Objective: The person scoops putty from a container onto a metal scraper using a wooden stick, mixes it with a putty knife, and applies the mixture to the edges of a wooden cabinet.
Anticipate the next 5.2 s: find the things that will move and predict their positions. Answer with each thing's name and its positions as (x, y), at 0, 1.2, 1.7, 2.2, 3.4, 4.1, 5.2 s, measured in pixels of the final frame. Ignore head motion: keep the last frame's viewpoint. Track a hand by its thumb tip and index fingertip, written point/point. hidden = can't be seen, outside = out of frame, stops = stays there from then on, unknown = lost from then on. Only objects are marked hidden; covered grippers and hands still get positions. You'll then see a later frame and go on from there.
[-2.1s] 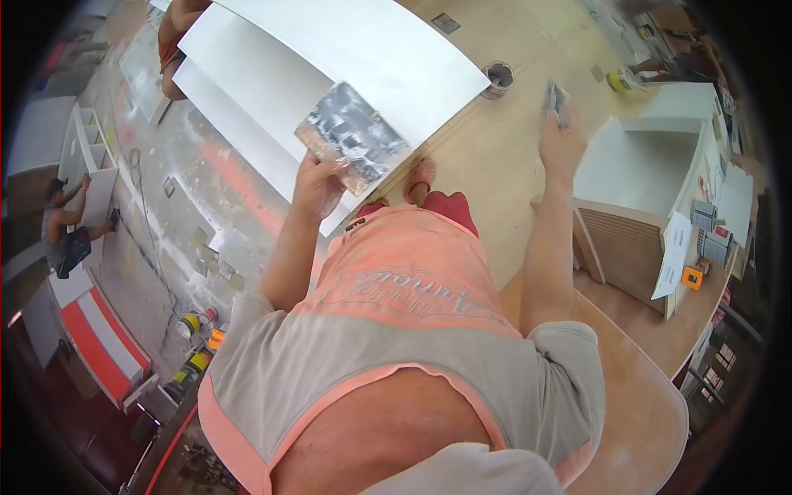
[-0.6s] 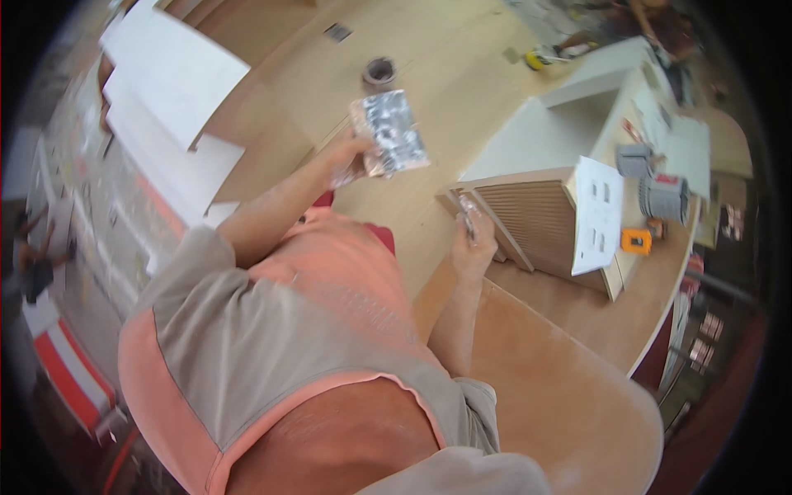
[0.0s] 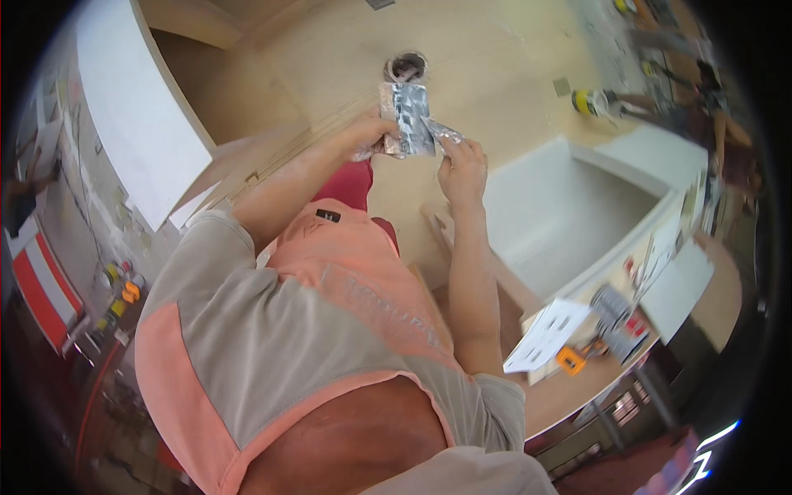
large metal scraper: (406, 119) (456, 80) (604, 134) (631, 210) (629, 300) (621, 303) (620, 301)
small metal putty knife: (442, 132) (521, 188) (584, 215) (604, 323) (620, 320) (622, 324) (616, 305)
small red-labelled putty can: (610, 306) (610, 306) (610, 306) (610, 306) (607, 326) (601, 319) (601, 315)
wooden stick: hidden hidden (603, 335) (600, 341) (596, 318) (598, 318) (593, 303)
left hand: (397, 134)/(408, 117) (444, 87)/(443, 85) (599, 127)/(602, 126) (636, 204)/(633, 205) (620, 309)/(610, 337) (611, 306)/(602, 336) (610, 302)/(602, 331)
right hand: (447, 159)/(441, 140) (533, 183)/(534, 185) (598, 226)/(589, 223) (622, 336)/(614, 348) (612, 327)/(613, 333) (612, 329)/(616, 339) (609, 316)/(605, 321)

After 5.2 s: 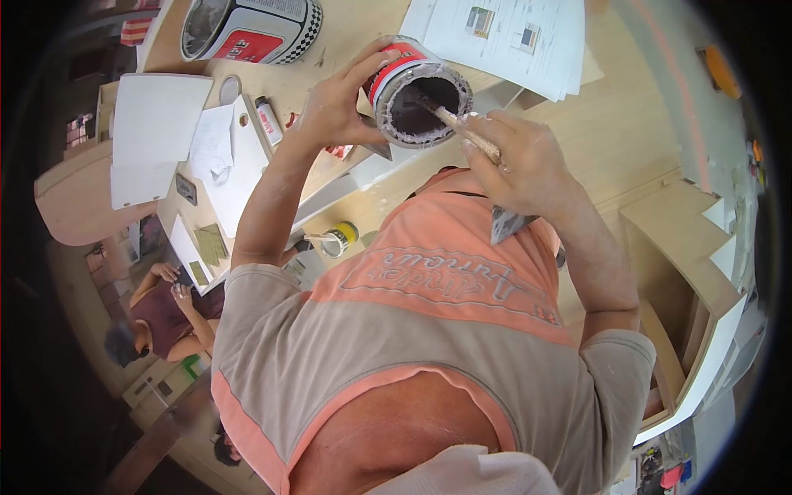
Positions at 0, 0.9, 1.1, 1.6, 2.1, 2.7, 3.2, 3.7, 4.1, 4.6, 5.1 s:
large metal scraper: (377, 146) (324, 171) (297, 141) (288, 108) (290, 85) (267, 98) (261, 101) (246, 105) (264, 128) (276, 149) (293, 180)
small metal putty knife: (510, 222) (523, 155) (532, 153) (540, 139) (470, 258) (464, 215) (486, 214) (450, 210) (480, 236) (468, 124) (430, 152)
small red-labelled putty can: (417, 97) (337, 87) stops
wooden stick: (460, 127) (441, 46) (428, 29) outside (321, 82) (321, 66) (326, 36) (302, 66) (304, 53) (355, 56) (347, 72)
left hand: (395, 129)/(396, 56) (321, 137)/(301, 107) (265, 142)/(274, 130) (273, 121)/(274, 95) (268, 99)/(270, 67) (248, 114)/(256, 86) (239, 109)/(252, 91) (227, 126)/(233, 100) (248, 142)/(251, 112) (266, 166)/(260, 140) (287, 199)/(279, 173)
right hand: (473, 150)/(467, 127) (500, 52)/(493, 33) (501, 35)/(490, 14) outside (421, 113)/(345, 93) (448, 101)/(368, 99) (456, 89)/(396, 77) (430, 103)/(370, 104) (444, 131)/(420, 77) (371, 55)/(381, 19) (458, 161)/(424, 150)

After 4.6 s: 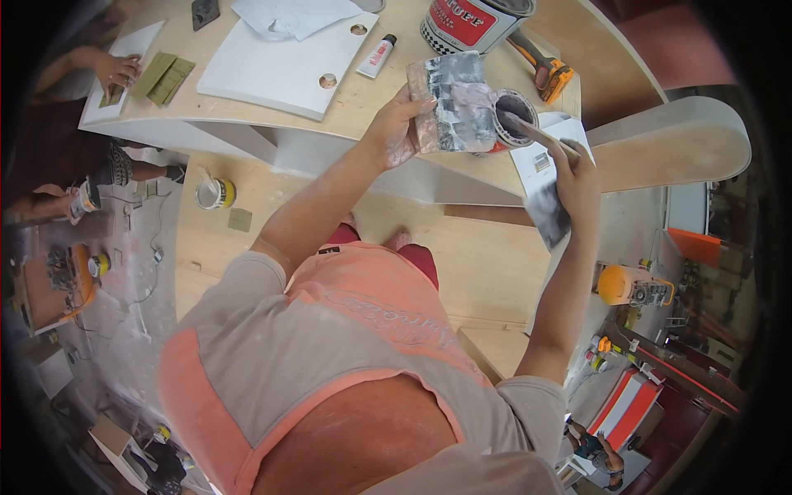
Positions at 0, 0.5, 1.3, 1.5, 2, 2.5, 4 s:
large metal scraper: (452, 103) (469, 139) (472, 198) (421, 155) (410, 191) (334, 176) (265, 127)
small metal putty knife: (549, 215) (558, 216) (528, 211) (527, 216) (451, 196) (386, 211) (452, 151)
left hand: (433, 99)/(440, 80) (456, 143)/(459, 122) (459, 212)/(457, 181) (417, 183)/(407, 151) (405, 213)/(415, 184) (329, 159)/(358, 165) (249, 156)/(259, 118)
right hand: (556, 150)/(567, 143) (556, 229)/(566, 215) (533, 224)/(532, 216) (539, 214)/(546, 190) (478, 186)/(484, 161) (407, 194)/(375, 166) (461, 157)/(470, 142)

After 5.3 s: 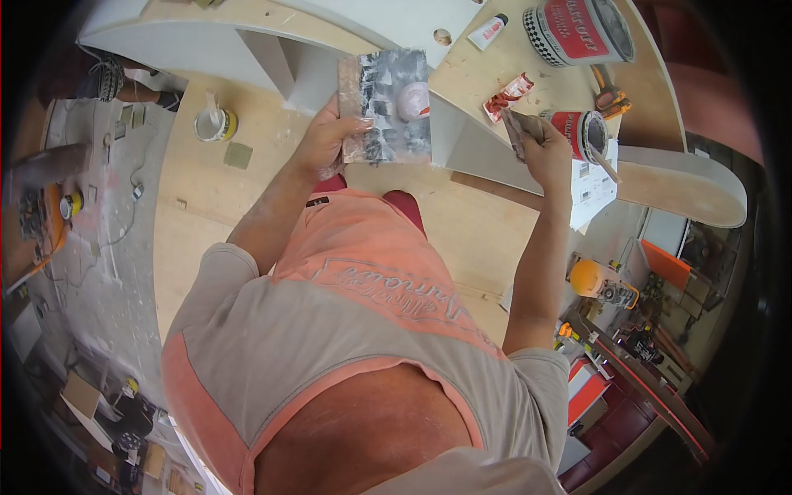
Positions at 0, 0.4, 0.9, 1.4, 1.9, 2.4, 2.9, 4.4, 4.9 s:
large metal scraper: (385, 106) (417, 108) (455, 103) (429, 87) (428, 98) (426, 109) (534, 175) hidden hidden
small metal putty knife: (519, 132) (532, 131) (525, 139) (522, 160) (502, 121) (521, 146) (551, 247) hidden (548, 383)
left hand: (366, 121)/(371, 85) (405, 118)/(410, 90) (443, 115)/(449, 83) (420, 105)/(415, 66) unknown
right hand: (527, 135)/(524, 118) (537, 139)/(542, 123) (531, 167)/(529, 143) (529, 155)/(536, 143) (512, 122)/(517, 122) (526, 161)/(536, 146) (547, 255)/(563, 248) (539, 407)/(534, 397) (572, 377)/(568, 369)

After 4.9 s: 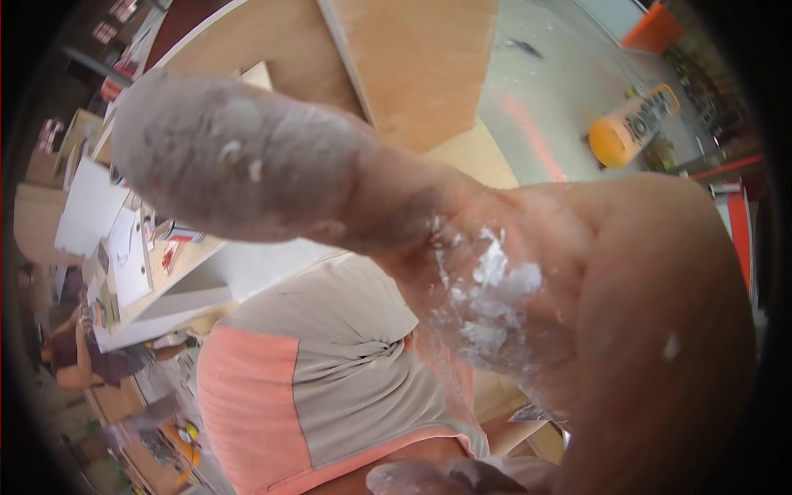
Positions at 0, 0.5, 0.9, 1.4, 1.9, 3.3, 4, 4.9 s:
large metal scraper: hidden (607, 247) (598, 258) (571, 319) (583, 376) (538, 351) (548, 362) (540, 351)
small metal putty knife: (530, 413) (572, 324) (568, 314) (529, 360) (517, 435) (576, 428) (555, 411) (562, 393)
left hand: (443, 326)/(449, 319) (424, 191)/(431, 177) (381, 136)/(382, 118) (372, 136)/(373, 116) (568, 389)/(579, 377) (514, 361)/(540, 349) (525, 365)/(547, 346) (516, 355)/(540, 340)
right hand: (590, 366)/(583, 353) (603, 283)/(596, 276) (593, 286)/(584, 284) (563, 342)/(560, 338) (564, 405)/(559, 397) (559, 434)/(585, 431) (541, 417)/(560, 403) (547, 418)/(559, 398)

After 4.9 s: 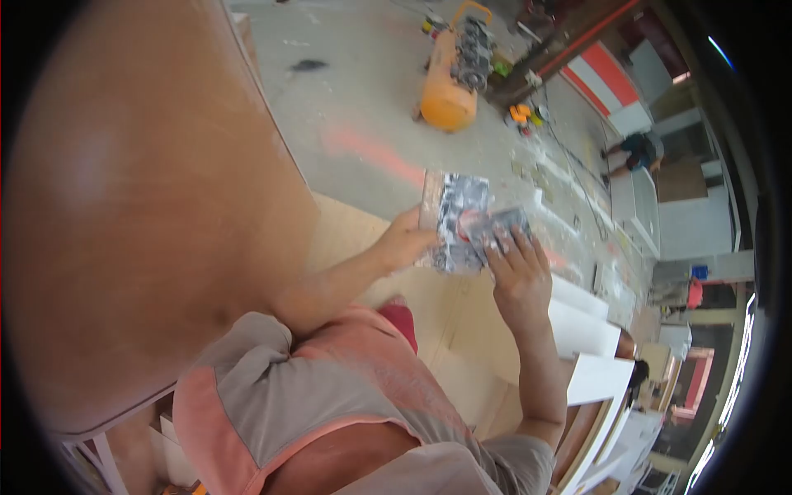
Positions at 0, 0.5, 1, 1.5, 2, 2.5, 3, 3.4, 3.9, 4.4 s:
large metal scraper: (453, 222) (446, 220) (435, 199) (445, 242) (452, 234) (443, 225) (448, 228) (451, 226) (449, 225) (471, 204)
small metal putty knife: (501, 235) (493, 241) (490, 250) (518, 243) (508, 265) (495, 252) (510, 244) (499, 239) (500, 241) (538, 217)
left hand: (434, 239)/(446, 213) (424, 240)/(435, 207) (428, 242)/(436, 205) (426, 268)/(437, 230) (437, 264)/(446, 223) (422, 252)/(432, 217) (430, 242)/(440, 216) (434, 244)/(446, 218) (435, 243)/(444, 214) (457, 216)/(466, 198)
right hand: (509, 266)/(502, 241) (500, 272)/(496, 242) (502, 259)/(507, 234) (518, 253)/(525, 228) (494, 284)/(498, 264) (508, 273)/(500, 242) (507, 272)/(499, 253) (504, 269)/(495, 250) (499, 266)/(490, 249) (537, 247)/(529, 222)

